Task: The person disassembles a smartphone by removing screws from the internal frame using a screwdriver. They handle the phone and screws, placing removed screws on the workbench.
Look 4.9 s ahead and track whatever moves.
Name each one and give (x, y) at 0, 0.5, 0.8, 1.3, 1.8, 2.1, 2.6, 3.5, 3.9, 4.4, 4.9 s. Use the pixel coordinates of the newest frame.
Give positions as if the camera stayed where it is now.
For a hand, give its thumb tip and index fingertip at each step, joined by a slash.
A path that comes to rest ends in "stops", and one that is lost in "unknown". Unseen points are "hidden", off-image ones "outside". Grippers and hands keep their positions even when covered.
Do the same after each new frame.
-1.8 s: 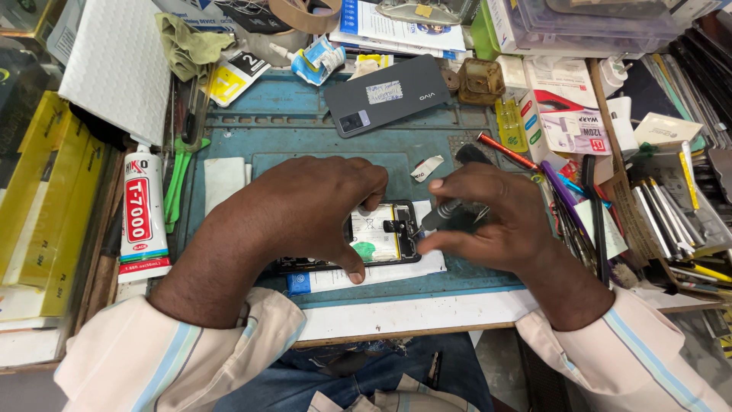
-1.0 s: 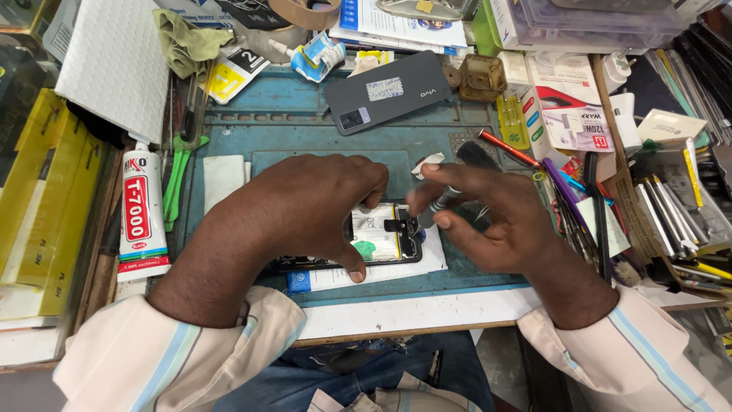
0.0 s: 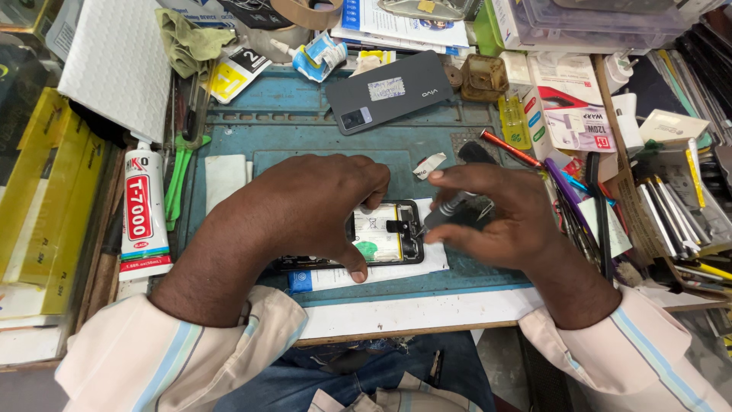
grey precision screwdriver: (444, 209) (446, 206) (449, 205) (445, 205) (457, 185) (462, 187) (505, 146) (503, 130) (464, 157) (494, 137) (494, 139)
opened smartphone with exposed battery: (364, 235) (363, 235) (363, 235) (363, 236) (374, 227) (379, 224) (391, 233) (367, 233) (368, 234) (398, 240) (398, 240)
left hand: (361, 286)/(374, 207) (361, 285)/(374, 206) (362, 285)/(373, 207) (358, 282)/(374, 206) (355, 270)/(372, 200) (358, 267)/(374, 197) (377, 274)/(414, 225) (372, 287)/(412, 192) (366, 289)/(415, 199) (399, 309)/(435, 190) (421, 317)/(430, 190)
right hand: (430, 235)/(434, 177) (425, 236)/(431, 171) (428, 239)/(433, 173) (427, 236)/(429, 173) (439, 217)/(445, 147) (448, 202)/(462, 137) (488, 158)/(489, 159) (489, 141)/(534, 63) (450, 181)/(465, 114) (480, 149)/(518, 79) (477, 154)/(516, 82)

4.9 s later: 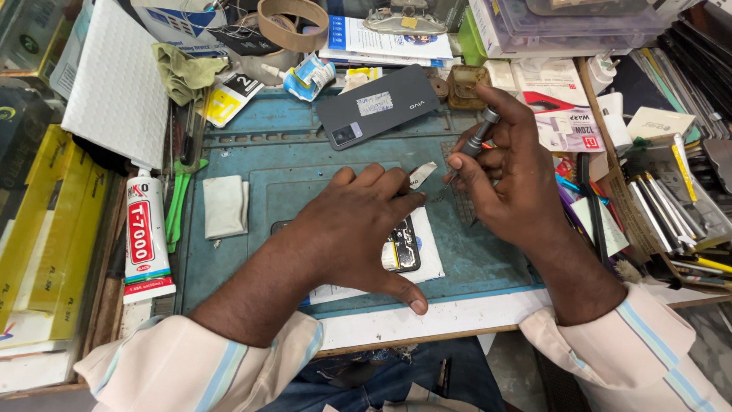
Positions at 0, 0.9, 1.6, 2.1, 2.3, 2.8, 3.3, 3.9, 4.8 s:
grey precision screwdriver: (472, 144) (455, 156) (463, 149) (480, 142) (482, 142) (475, 150) (465, 156) (479, 149) (474, 151)
left hand: (412, 325)/(416, 199) (413, 330)/(416, 208) (425, 311)/(413, 200) (434, 311)/(428, 210) (439, 306)/(433, 204) (434, 304)/(429, 202) (433, 306)/(429, 204) (422, 224)/(425, 200) (425, 210)/(419, 209)
right hand: (458, 160)/(487, 88) (442, 171)/(462, 108) (446, 166)/(468, 103) (462, 158)/(490, 95) (463, 156)/(495, 92) (454, 167)/(475, 107) (447, 171)/(464, 114) (461, 161)/(486, 100) (461, 164)/(492, 98)

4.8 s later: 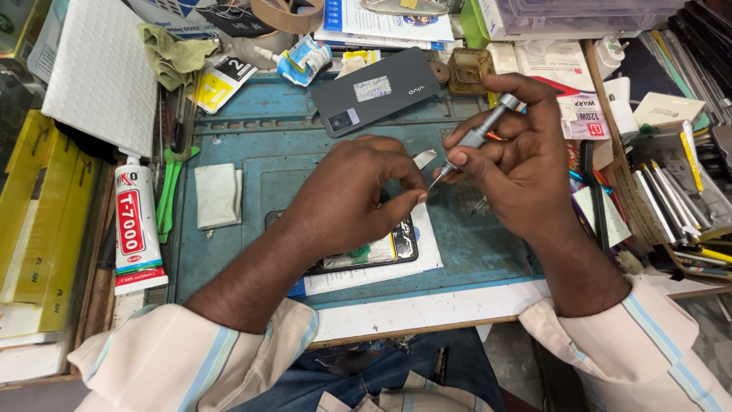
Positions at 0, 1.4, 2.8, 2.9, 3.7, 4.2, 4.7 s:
grey precision screwdriver: (474, 137) (428, 182) (413, 185) (407, 173) (415, 157) stops
opened smartphone with exposed battery: (357, 251) (342, 231) (346, 222) (345, 215) (347, 206) stops
left hand: (421, 199)/(415, 198) (349, 257)/(349, 200) (345, 248)/(352, 191) (347, 245)/(355, 184) (346, 234)/(354, 174) stops
right hand: (460, 151)/(492, 81) (414, 204)/(421, 140) (413, 218)/(384, 158) (410, 197)/(383, 140) (422, 185)/(400, 129) (421, 185)/(410, 124) (423, 190)/(404, 121)

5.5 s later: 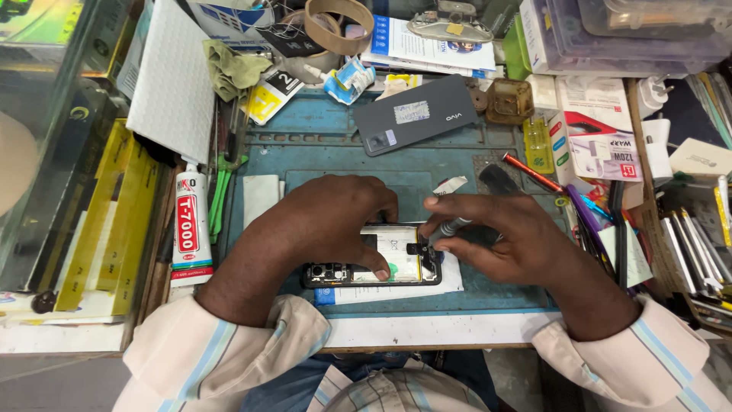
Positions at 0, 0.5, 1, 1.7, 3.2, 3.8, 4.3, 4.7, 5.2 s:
grey precision screwdriver: (448, 228) (449, 230) (450, 231) (450, 232) (541, 156) (508, 163) (494, 171) (501, 178) (490, 195)
opened smartphone with exposed battery: (377, 252) (379, 253) (381, 254) (380, 254) (395, 260) (404, 265) (392, 253) (380, 260) (382, 264)
left hand: (375, 279)/(384, 227) (376, 279)/(388, 225) (376, 281)/(386, 226) (378, 280)/(388, 226) (397, 305)/(440, 256) (402, 301)/(425, 265) (400, 274)/(411, 231) (406, 230)/(404, 205) (424, 234)/(422, 220)
right hand: (440, 253)/(429, 199) (445, 258)/(433, 204) (444, 254)/(435, 205) (451, 258)/(437, 205) (521, 157)/(557, 115) (485, 174)/(501, 124) (472, 185)/(486, 134) (486, 184)/(506, 134) (473, 208)/(496, 157)

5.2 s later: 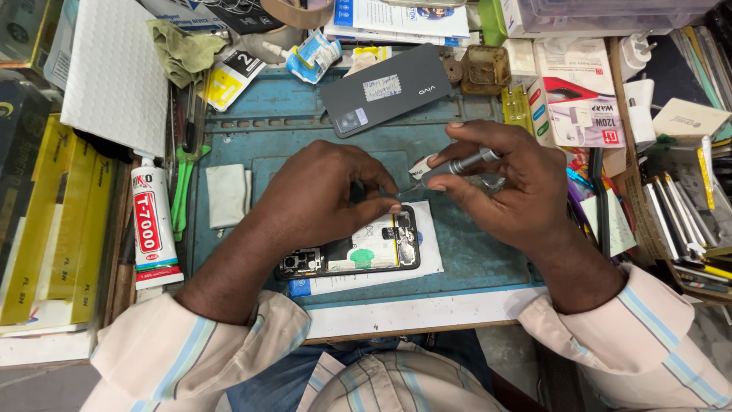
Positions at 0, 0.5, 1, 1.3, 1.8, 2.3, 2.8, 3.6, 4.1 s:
grey precision screwdriver: (455, 167) (455, 167) (460, 160) (465, 151) (466, 155) (444, 191) (433, 215) (424, 215) (414, 218)
opened smartphone with exposed battery: (351, 246) (351, 246) (351, 246) (351, 246) (351, 246) (352, 240) (358, 238) (348, 224) (347, 225)
white and blue paper sleeve: (368, 280) (368, 280) (368, 280) (368, 280) (368, 280) (368, 280) (365, 269) (366, 257) (368, 258)
left hand: (392, 213)/(390, 199) (397, 206)/(394, 201) (398, 200)/(397, 194) (398, 193)/(399, 186) (402, 201)/(401, 196) (355, 254)/(366, 194) (356, 286)/(378, 192) (346, 275)/(357, 188) (346, 274)/(355, 189)
right hand: (439, 183)/(458, 126) (439, 183)/(458, 125) (447, 175)/(468, 120) (462, 168)/(484, 107) (464, 168)/(488, 102) (434, 211)/(444, 145) (418, 242)/(410, 190) (414, 237)/(408, 188) (415, 253)/(398, 191)

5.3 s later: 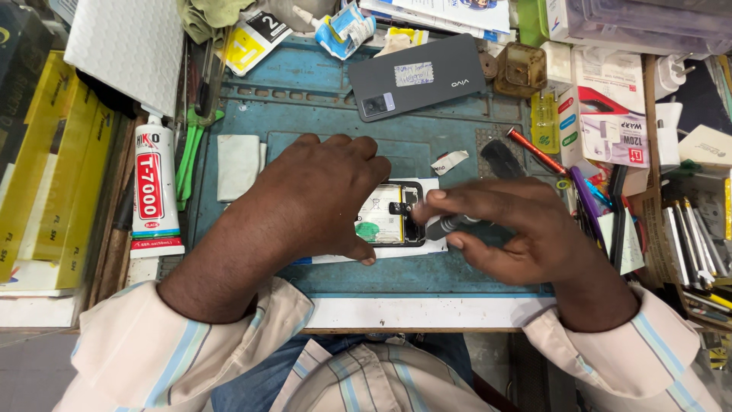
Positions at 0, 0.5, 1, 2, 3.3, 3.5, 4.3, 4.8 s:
grey precision screwdriver: (447, 223) (449, 224) (444, 229) (520, 146) (506, 185) (511, 183) (517, 173) (517, 163)
white and blue paper sleeve: (385, 253) (385, 253) (385, 253) (382, 245) (384, 236) stops
left hand: (362, 267)/(380, 177) (361, 266)/(379, 178) (362, 268)/(380, 180) (355, 261)/(365, 170) (371, 259)/(381, 163) stops
right hand: (448, 244)/(439, 198) (453, 251)/(446, 202) (438, 254)/(431, 208) (502, 154)/(528, 89) (478, 206)/(485, 180) (491, 201)/(493, 178) (488, 184)/(497, 162) (508, 160)/(514, 127)

